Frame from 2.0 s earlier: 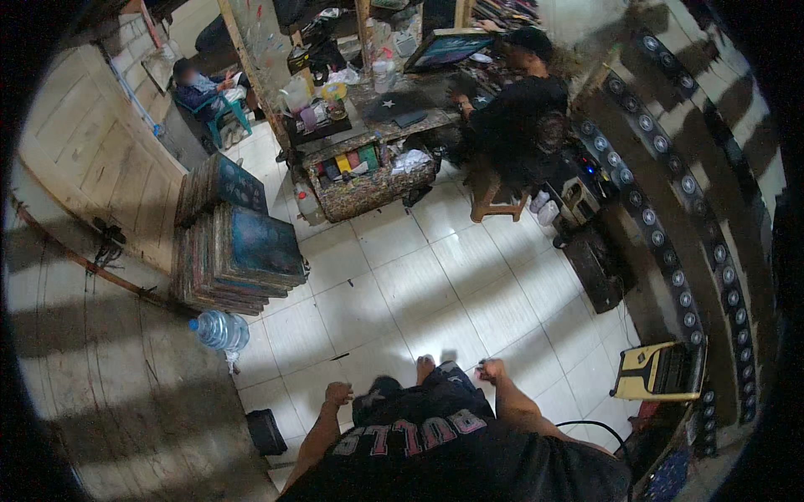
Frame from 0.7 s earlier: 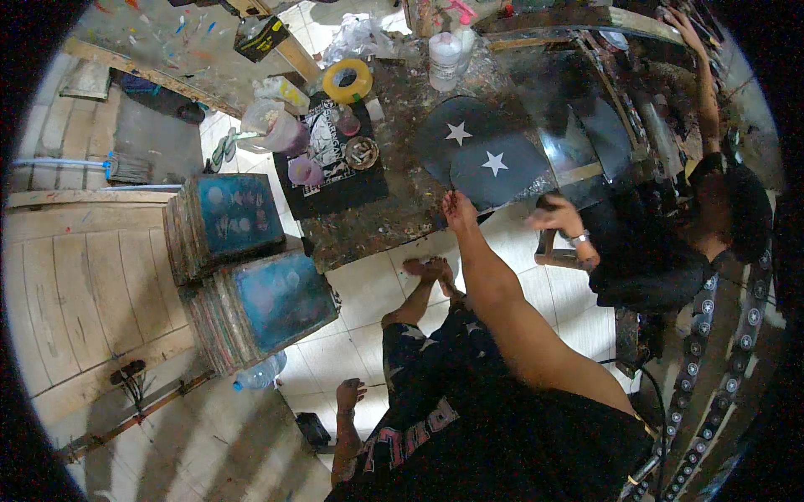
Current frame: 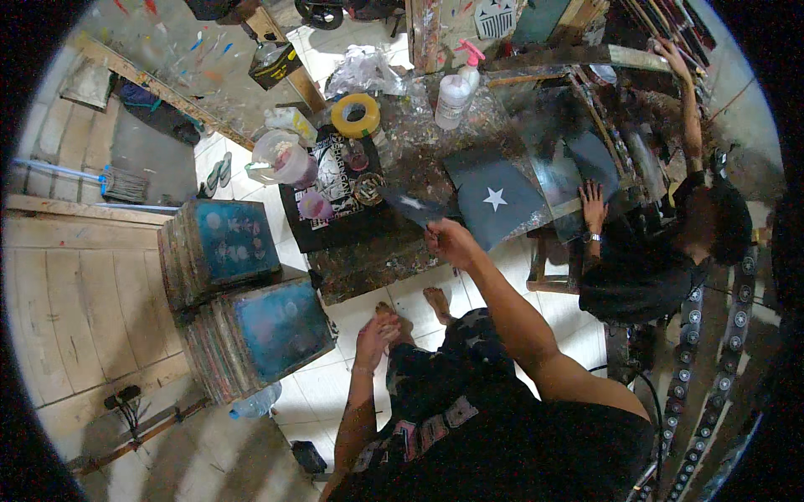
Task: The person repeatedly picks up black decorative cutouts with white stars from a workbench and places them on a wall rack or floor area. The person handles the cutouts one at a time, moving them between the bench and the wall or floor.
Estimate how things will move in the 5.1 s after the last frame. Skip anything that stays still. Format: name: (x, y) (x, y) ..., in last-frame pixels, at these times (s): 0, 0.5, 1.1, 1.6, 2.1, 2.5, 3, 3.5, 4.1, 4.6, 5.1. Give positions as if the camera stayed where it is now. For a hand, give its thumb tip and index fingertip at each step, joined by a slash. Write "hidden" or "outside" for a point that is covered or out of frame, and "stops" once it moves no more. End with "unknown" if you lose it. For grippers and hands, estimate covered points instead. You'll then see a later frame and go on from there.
black cutout with white star: (418, 206) (383, 298) (398, 289) (409, 289) (319, 417) outside outside outside outside outside outside
black cutout with white star: (498, 202) (498, 202) (489, 205) (505, 198) (487, 182) (285, 430) outside outside outside outside outside
left hand: (372, 317)/(389, 317) (345, 283)/(355, 284) (344, 300)/(355, 296) (360, 318)/(369, 312) (318, 422)/(317, 426) outside outside outside outside outside outside
right hand: (431, 229)/(437, 232) (436, 337)/(435, 337) (496, 230)/(501, 237) (501, 233)/(504, 229) (458, 212)/(462, 208) (285, 422)/(280, 418) outside outside outside outside outside

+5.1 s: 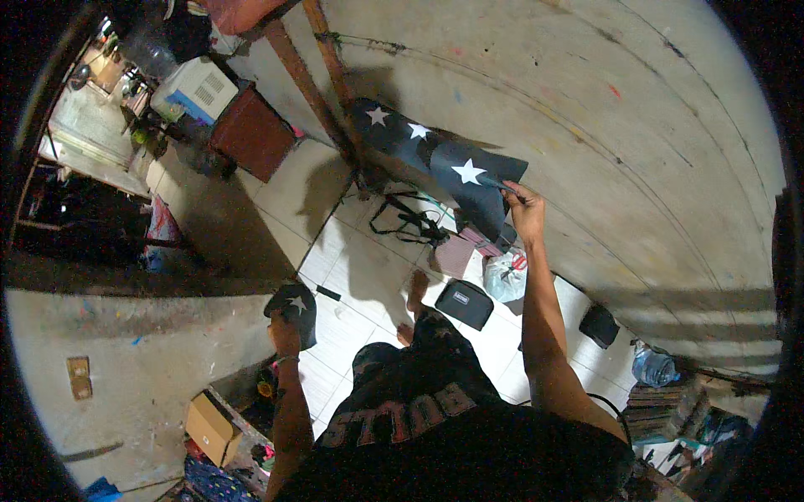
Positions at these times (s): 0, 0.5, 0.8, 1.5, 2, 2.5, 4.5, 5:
black cutout with white star: (294, 310) (322, 261) (345, 242) (380, 207) (505, 189) (508, 196) hidden hidden
black cutout with white star: (475, 181) (465, 175) (466, 173) (463, 166) stops
left hand: (292, 316)/(284, 308) (303, 275)/(299, 268) (322, 256)/(317, 249) (345, 212)/(345, 204) (356, 241)/(353, 241) (321, 303)/(321, 305) (584, 430)/(579, 428) (607, 468)/(604, 465)
right hand: (509, 197)/(506, 186) (491, 189)/(498, 173) (493, 192)/(501, 177) (423, 228)/(427, 206) (533, 219)/(535, 207) (526, 218)/(531, 203) (491, 491)/(489, 486) outside

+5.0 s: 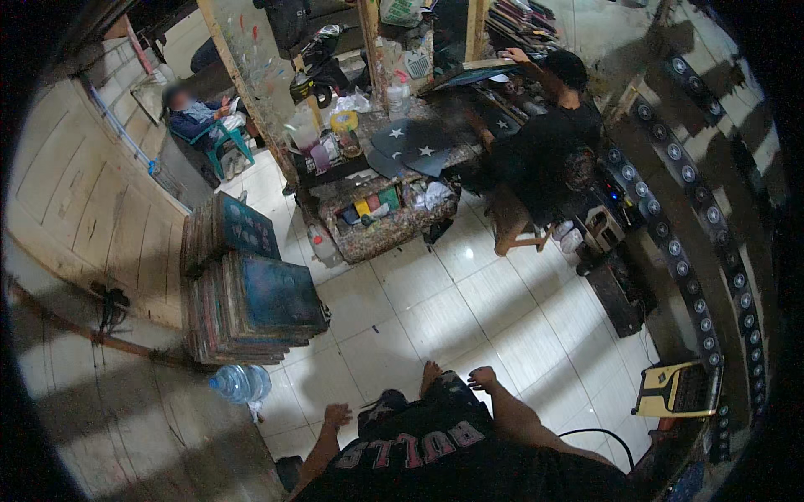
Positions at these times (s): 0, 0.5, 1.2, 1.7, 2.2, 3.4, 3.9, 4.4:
black cutout with white star: (427, 153) (427, 153) (429, 156) (437, 151) (407, 118) (265, 451) outside outside
black cutout with white star: (396, 133) (396, 133) (396, 133) (401, 135) (367, 102) outside outside outside
left hand: (345, 402)/(348, 405) (343, 323)/(349, 327) (377, 151)/(372, 151) (381, 147)/(380, 147) (356, 129)/(346, 124) (423, 501)/outside outside outside
right hand: (470, 372)/(466, 375) (469, 273)/(467, 275) (449, 180)/(453, 187) (455, 178)/(455, 182) (418, 132)/(418, 132) (259, 451)/(254, 458) outside outside

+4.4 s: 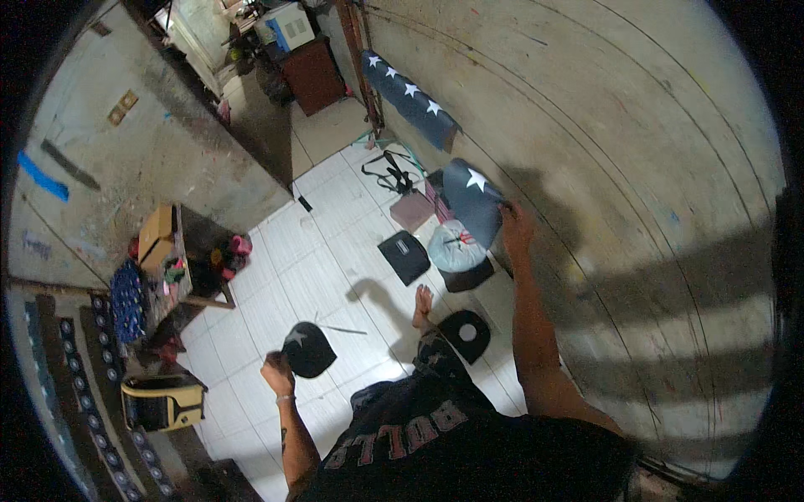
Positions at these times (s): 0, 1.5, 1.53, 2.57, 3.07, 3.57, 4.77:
black cutout with white star: (474, 198) (453, 142) stops
black cutout with white star: (308, 348) (333, 174) (335, 174) (479, 175) stops
left hand: (284, 355)/(282, 356) (298, 190)/(297, 187) (301, 191)/(300, 187) (318, 260)/(320, 263) (322, 263)/(323, 269) (368, 231)/(365, 238) outside
right hand: (504, 209)/(507, 204) (369, 181)/(376, 148) (372, 183)/(378, 152) (495, 198)/(506, 187) (496, 240)/(511, 230) (384, 398)/(378, 400) outside

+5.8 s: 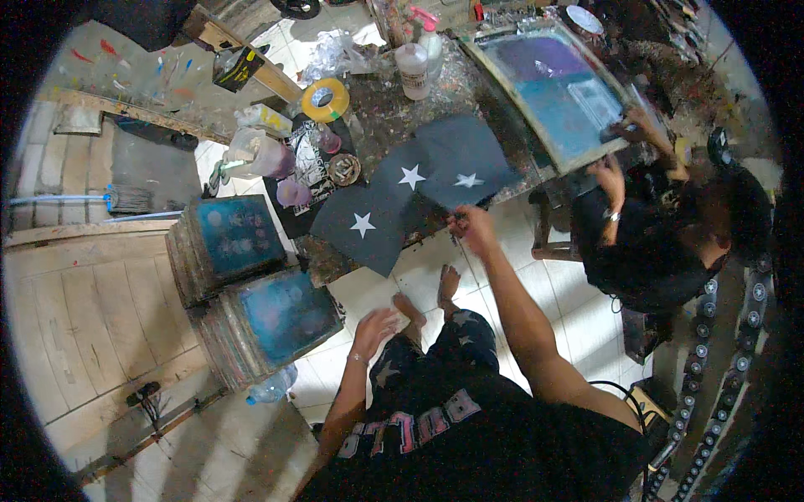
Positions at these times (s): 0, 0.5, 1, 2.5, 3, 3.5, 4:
black cutout with white star: (464, 179) (360, 289) (297, 291) (423, 501) outside outside outside
black cutout with white star: (408, 178) (408, 178) (409, 181) (353, 464) (333, 489) outside outside
left hand: (378, 310)/(389, 311) (317, 258)/(331, 258) (277, 312)/(288, 313) (436, 498)/(432, 500) outside outside outside
right hand: (463, 212)/(459, 212) (411, 324)/(405, 315) (440, 202)/(441, 201) (339, 458)/(333, 456) (320, 485)/(318, 483) outside outside

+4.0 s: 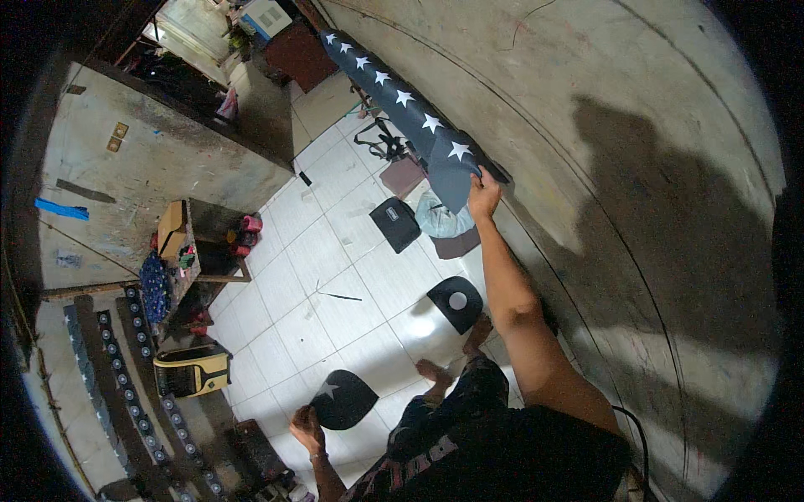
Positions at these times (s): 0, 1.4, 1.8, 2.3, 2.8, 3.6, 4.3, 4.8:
black cutout with white star: (342, 398) (442, 301) (494, 195) (490, 204) (485, 200) hidden hidden hidden
left hand: (311, 409)/(311, 409) (344, 330)/(347, 328) (355, 383)/(357, 383) (395, 418)/(397, 417) (398, 454)/(402, 452) (461, 492)/(462, 487) outside outside
right hand: (472, 176)/(480, 166) (470, 294)/(476, 286) (506, 213)/(515, 205) (500, 253)/(524, 229) (438, 348)/(442, 345) (336, 473)/(340, 471) outside outside

